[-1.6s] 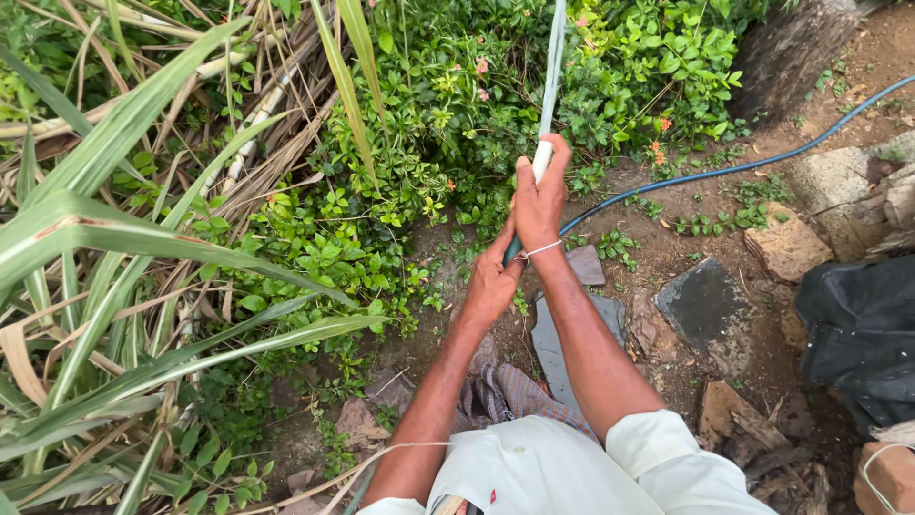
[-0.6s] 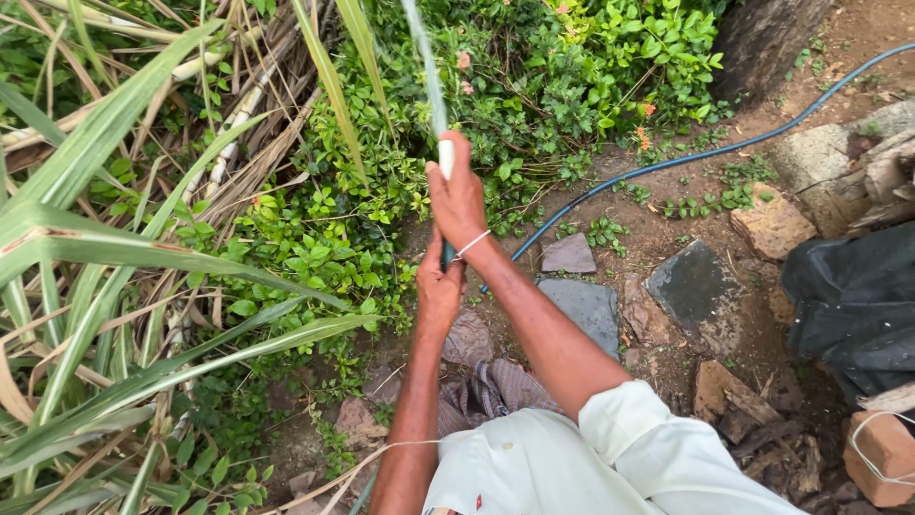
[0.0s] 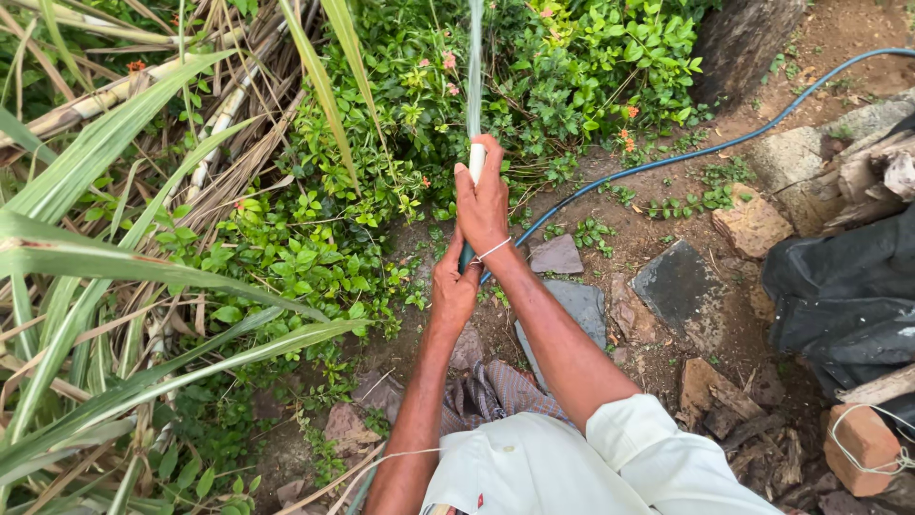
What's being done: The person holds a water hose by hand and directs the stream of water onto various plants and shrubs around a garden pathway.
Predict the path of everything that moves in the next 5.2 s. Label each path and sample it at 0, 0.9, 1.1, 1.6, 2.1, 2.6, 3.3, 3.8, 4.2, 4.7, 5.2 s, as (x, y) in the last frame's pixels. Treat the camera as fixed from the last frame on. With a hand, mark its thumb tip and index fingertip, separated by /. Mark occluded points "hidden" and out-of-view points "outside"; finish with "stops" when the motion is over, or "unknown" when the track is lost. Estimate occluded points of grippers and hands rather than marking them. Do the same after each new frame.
green garden hose with white nozzle: (466, 256) (441, 265) (439, 268) (414, 288) (408, 293) (368, 306) (421, 284) (450, 284) (406, 303) (435, 285) (478, 279)
left hand: (480, 262)/(463, 217) (456, 266)/(434, 223) (452, 269)/(434, 224) (426, 296)/(401, 252) (423, 294)/(394, 253) (385, 300)/(347, 269) (434, 288)/(400, 244) (463, 284)/(439, 242) (417, 295)/(386, 260) (450, 285)/(424, 245) (491, 283)/(472, 238)
right hand: (460, 167)/(480, 138) (429, 175)/(445, 145) (427, 179)/(443, 148) (390, 210)/(401, 178) (378, 210)/(390, 175) (311, 231)/(310, 193) (393, 199)/(402, 165) (431, 199)/(446, 168) (373, 223)/(380, 188) (412, 203)/(424, 171) (471, 195)/(490, 167)

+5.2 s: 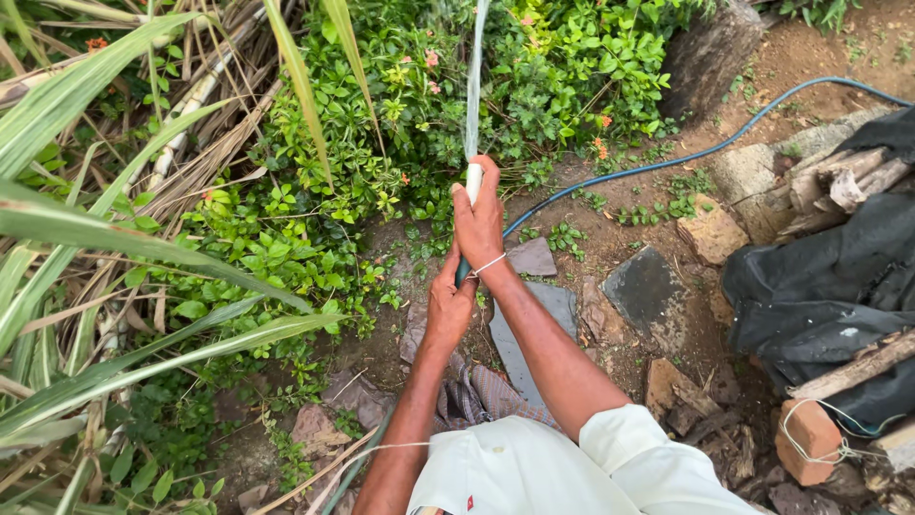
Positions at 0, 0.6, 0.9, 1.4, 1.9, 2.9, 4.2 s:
green garden hose with white nozzle: (462, 270) (419, 280) (453, 271) (446, 272) (383, 289) (392, 288) (402, 281)
left hand: (475, 275)/(457, 230) (431, 283)/(406, 242) (466, 276)/(447, 228) (458, 278)/(439, 232) (400, 287)/(367, 247) (408, 284)/(375, 246) (417, 281)/(388, 237)
right hand: (458, 186)/(478, 159) (395, 197)/(408, 163) (445, 187)/(464, 157) (434, 190)/(451, 159) (351, 206)/(360, 170) (362, 204)/(372, 170) (382, 198)/(394, 165)

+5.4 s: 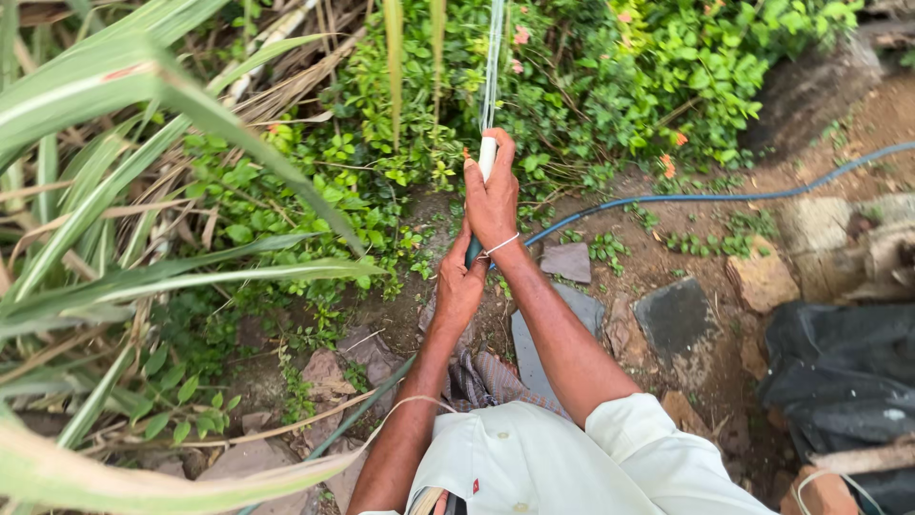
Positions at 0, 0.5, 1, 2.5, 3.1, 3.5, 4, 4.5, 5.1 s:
green garden hose with white nozzle: (473, 250) (418, 257) (417, 263) (486, 258) (505, 258) (518, 260) (499, 262) (502, 265) (509, 273)
left hand: (488, 253)/(469, 206) (434, 256)/(406, 217) (431, 260)/(402, 223) (501, 264)/(484, 215) (518, 265)/(507, 215) (527, 267)/(521, 218) (512, 266)/(502, 215) (513, 274)/(504, 227) (518, 282)/(513, 230)
right hand: (470, 162)/(491, 129) (386, 171)/(394, 132) (381, 179)/(389, 141) (489, 172)/(511, 141) (517, 173)/(543, 146) (535, 175)/(563, 148) (509, 178)/(533, 150) (515, 184)/(540, 156) (523, 196)/(550, 170)

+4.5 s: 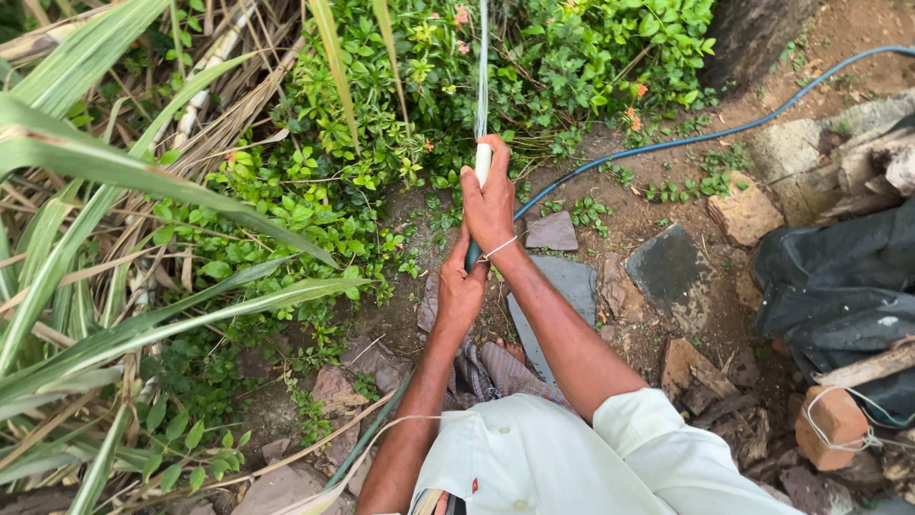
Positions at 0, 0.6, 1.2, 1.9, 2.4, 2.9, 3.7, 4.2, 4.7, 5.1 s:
green garden hose with white nozzle: (472, 255) (481, 261) (487, 259) (492, 262) (503, 266) (514, 264) (543, 267) (540, 266) (550, 267) (548, 267)
left hand: (485, 260)/(468, 215) (492, 268)/(477, 217) (498, 269)/(486, 217) (502, 274)/(491, 225) (513, 274)/(503, 227) (522, 275)/(519, 227) (548, 280)/(552, 233) (544, 277)/(549, 231) (554, 281)/(560, 237) (553, 282)/(560, 235)
right hand: (469, 171)/(487, 138) (481, 181)/(502, 150) (494, 178)/(517, 149) (502, 184)/(525, 157) (517, 188)/(543, 163) (534, 189)/(562, 165) (574, 196)/(606, 176) (571, 196)/(602, 174) (586, 199)/(617, 181) (584, 199)/(615, 182)

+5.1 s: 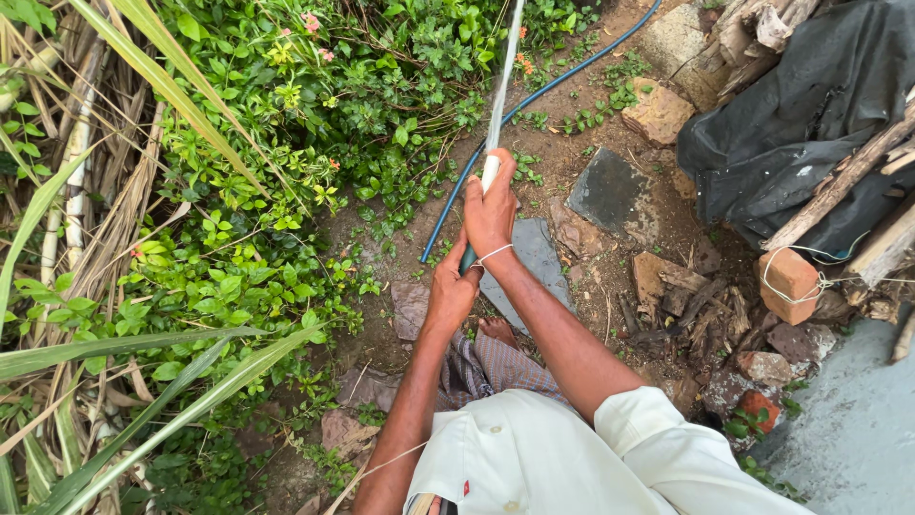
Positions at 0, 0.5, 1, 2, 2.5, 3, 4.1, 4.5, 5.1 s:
green garden hose with white nozzle: (467, 257) (456, 260) (440, 258) (414, 260) (390, 267) (388, 275) (428, 257) (445, 252) (445, 254)
left hand: (478, 269)/(467, 221) (467, 269)/(453, 222) (455, 265)/(434, 222) (431, 265)/(402, 220) (409, 268)/(370, 228) (405, 277)/(361, 237) (436, 271)/(413, 235) (454, 265)/(436, 225) (451, 270)/(435, 232)
right hand: (475, 178)/(496, 151) (459, 180)/(478, 151) (432, 178)/(448, 146) (388, 176)/(400, 143) (352, 185)/(359, 149) (353, 195)/(357, 161) (415, 183)/(430, 156) (442, 175)/(460, 150) (443, 181)/(462, 157)

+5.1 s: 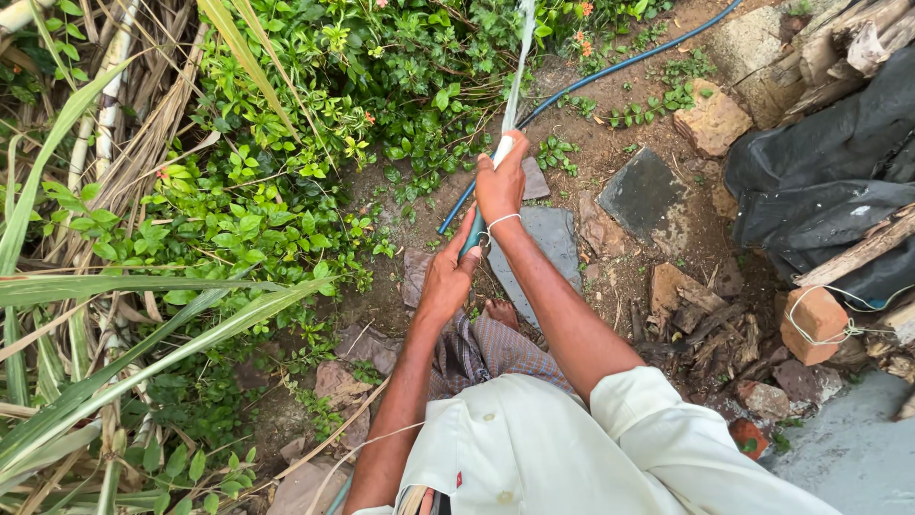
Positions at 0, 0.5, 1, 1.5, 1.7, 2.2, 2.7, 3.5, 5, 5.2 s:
green garden hose with white nozzle: (473, 233) (465, 239) (475, 238) (471, 235) (471, 233) (444, 234) (404, 241) (388, 248) (413, 210) (391, 219)
left hand: (478, 251)/(469, 209) (470, 258)/(461, 217) (479, 256)/(473, 216) (477, 254)/(470, 209) (476, 252)/(468, 210) (454, 248)/(437, 203) (418, 243)/(388, 211) (406, 251)/(370, 220) (429, 212)/(386, 185) (409, 222)/(362, 199)
right hand: (484, 157)/(509, 135) (471, 168)/(496, 150) (485, 168)/(512, 149) (490, 156)/(520, 135) (487, 157)/(515, 135) (442, 145)/(467, 115) (371, 143)/(383, 104) (341, 157)/(348, 116) (352, 124)/(351, 79) (319, 141)/(310, 95)

